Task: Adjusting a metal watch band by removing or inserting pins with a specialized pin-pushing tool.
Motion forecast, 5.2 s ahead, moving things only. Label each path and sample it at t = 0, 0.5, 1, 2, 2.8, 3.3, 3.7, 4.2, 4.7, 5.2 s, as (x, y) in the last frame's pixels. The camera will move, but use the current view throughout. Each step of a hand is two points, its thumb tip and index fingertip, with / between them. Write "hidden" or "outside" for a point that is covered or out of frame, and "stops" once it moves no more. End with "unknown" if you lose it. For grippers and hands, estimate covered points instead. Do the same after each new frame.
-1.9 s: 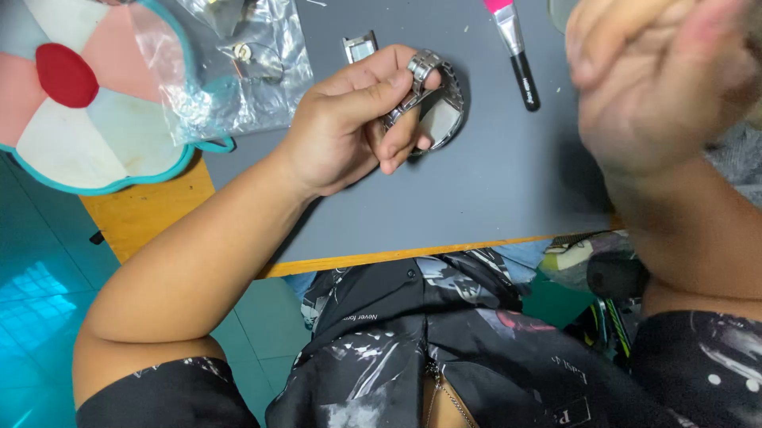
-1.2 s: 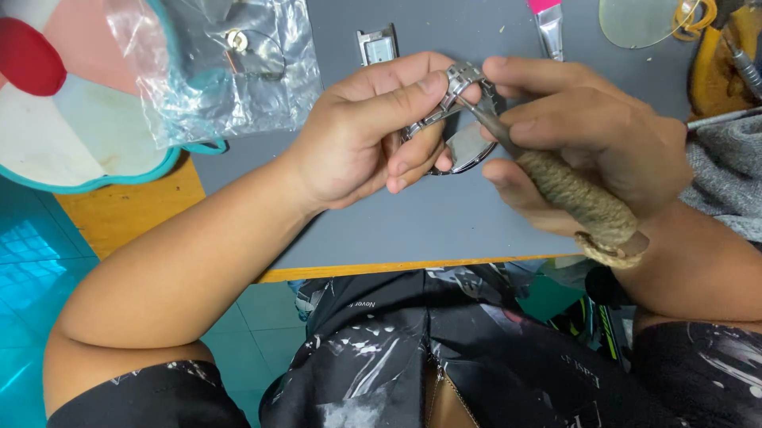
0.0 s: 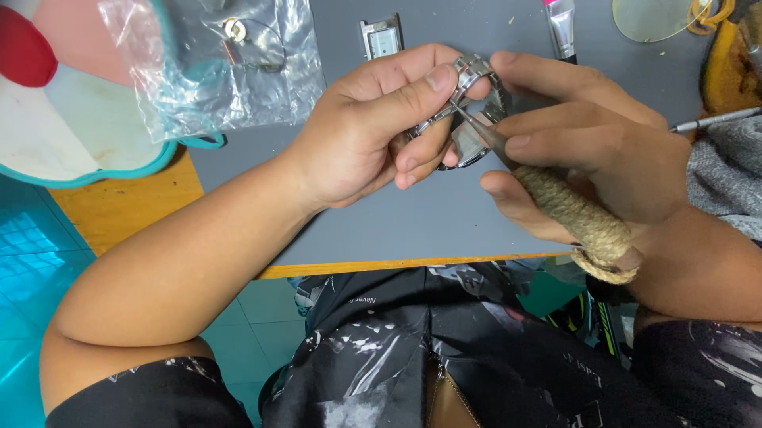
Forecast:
silver metal watch band: (479, 105) (481, 106) (483, 106) (487, 116) (485, 134) (486, 153) (492, 158) (493, 141) (492, 152) (471, 204)
twine-wrapped pin-pushing tool: (555, 196) (555, 200) (549, 207) (543, 224) (571, 143) (560, 151) (569, 152) (584, 123) (582, 130) (592, 155)
silver metal watch clasp: (429, 122) (431, 124) hidden hidden (441, 161) (440, 154) (438, 152) (442, 132) (418, 147) hidden
left hand: (445, 76)/(476, 99) (451, 79)/(478, 107) (455, 88)/(480, 114) (458, 97)/(477, 121) (462, 114)/(491, 145) (439, 168)/(488, 34) (444, 162)/(492, 66) (437, 138)/(434, 124) (434, 143)/(449, 130) (421, 152)/(468, 102)
right hand: (487, 178)/(518, 151) (489, 181)/(514, 153) (484, 185)/(513, 163) (481, 200)/(503, 178) (475, 166)/(530, 98) (467, 179)/(498, 127) (475, 188)/(512, 128) (498, 115)/(533, 79) (495, 128)/(522, 89) (530, 139)/(543, 107)

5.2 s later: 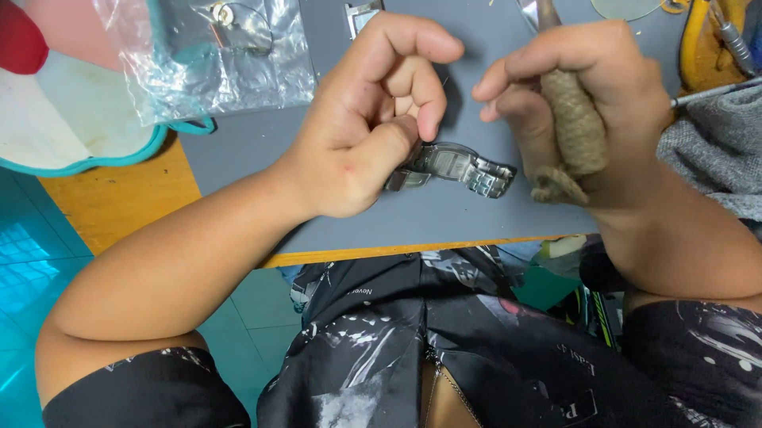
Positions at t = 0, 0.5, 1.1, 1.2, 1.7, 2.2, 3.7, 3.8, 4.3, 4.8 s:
silver metal watch band: (455, 166) (429, 169) (488, 162) (480, 162) (482, 158) (469, 156) (464, 149) (462, 149) (466, 149) (469, 154)
twine-wrapped pin-pushing tool: (570, 109) (488, 175) (606, 139) (582, 159) (624, 172) (570, 209) (558, 202) stops
silver metal watch clasp: hidden hidden hidden hidden (448, 159) (423, 137) (424, 125) (422, 125) (425, 125) (429, 121)
left hand: (405, 117)/(448, 59) (413, 77)/(426, 49) (457, 169)/(439, 195) (453, 154)/(447, 199) (460, 136)/(461, 163) (445, 102)/(466, 146) (441, 88)/(441, 131) (442, 86)/(441, 134) (440, 87)/(442, 132) (443, 85)/(454, 128)
right hand: (509, 95)/(522, 66) (423, 194)/(451, 159) (507, 162)/(575, 112) (488, 171)/(550, 139) (632, 245)/(605, 106) (514, 219)/(524, 164) (507, 192)/(523, 154) (507, 195)/(525, 154) (507, 192)/(521, 156) (504, 189)/(523, 157)

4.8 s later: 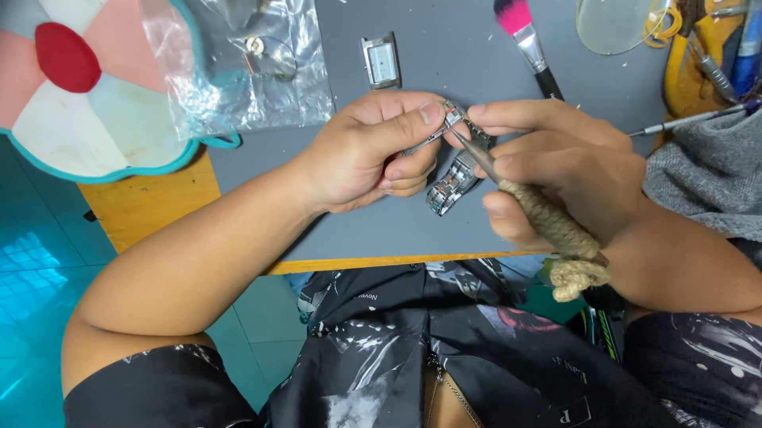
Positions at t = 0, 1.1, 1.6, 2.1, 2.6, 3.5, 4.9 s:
silver metal watch band: (461, 169) (458, 168) (454, 168) (456, 167) (466, 165) (468, 176) (466, 188)
twine-wrapped pin-pushing tool: (536, 209) (525, 211) (520, 210) (528, 210) (543, 149) (530, 138) (530, 153)
left hand: (438, 110)/(448, 146) (436, 113)/(451, 141) (437, 110)/(440, 144) (435, 110)/(448, 144) (448, 126)/(455, 160) (453, 130)/(454, 148) (427, 119)/(421, 115)
right hand: (489, 199)/(504, 171) (484, 190)/(496, 173) (480, 196)/(492, 171) (485, 193)/(493, 171) (480, 147)/(500, 116) (469, 142)/(481, 114) (468, 149)/(483, 127)

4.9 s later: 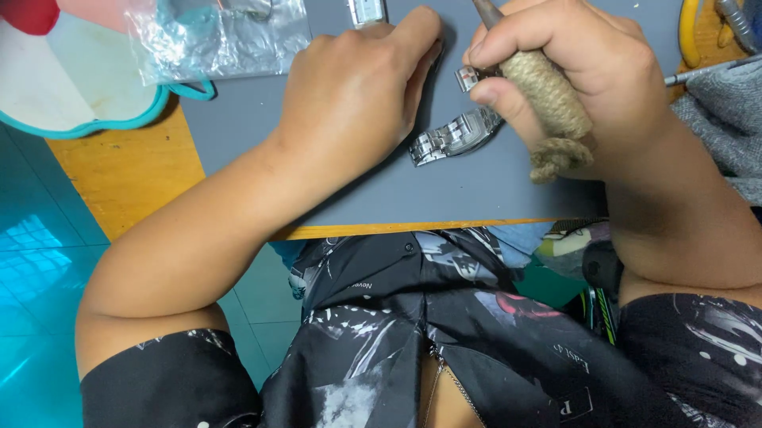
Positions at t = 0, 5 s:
silver metal watch band: (464, 131) (480, 115)
twine-wrapped pin-pushing tool: (538, 86) (563, 45)
left hand: (423, 56)/(416, 52) (441, 24)/(442, 8)
right hand: (468, 85)/(485, 55) (515, 26)/(517, 16)

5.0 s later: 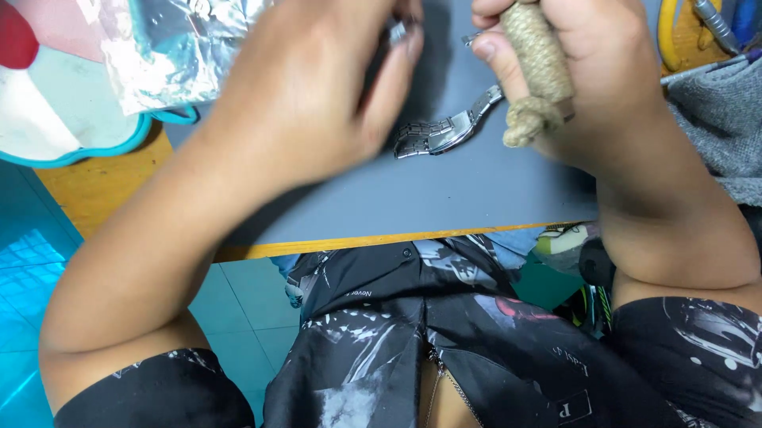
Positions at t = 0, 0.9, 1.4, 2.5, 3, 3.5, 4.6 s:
silver metal watch band: (458, 126) (467, 127) (457, 119) (445, 133) (443, 132) (446, 131) (451, 148)
twine-wrapped pin-pushing tool: (536, 55) (546, 57) (562, 106) (555, 87) (551, 84) (555, 77) (557, 76)
silver metal watch clasp: (399, 33) (423, 56) (412, 47) (410, 88) (403, 79) (403, 81) (432, 108)
left hand: (408, 42)/(409, 26) (410, 80)/(440, 47) (399, 50)/(433, 45) (428, 106)/(416, 96) (420, 104)/(400, 65) (422, 109)/(411, 71) (442, 120)/(445, 87)
right hand: (488, 37)/(488, 27) (478, 41)/(493, 10) (552, 157)/(520, 60) (544, 75)/(482, 84) (557, 72)/(493, 72) (575, 65)/(499, 67) (465, 107)/(491, 53)

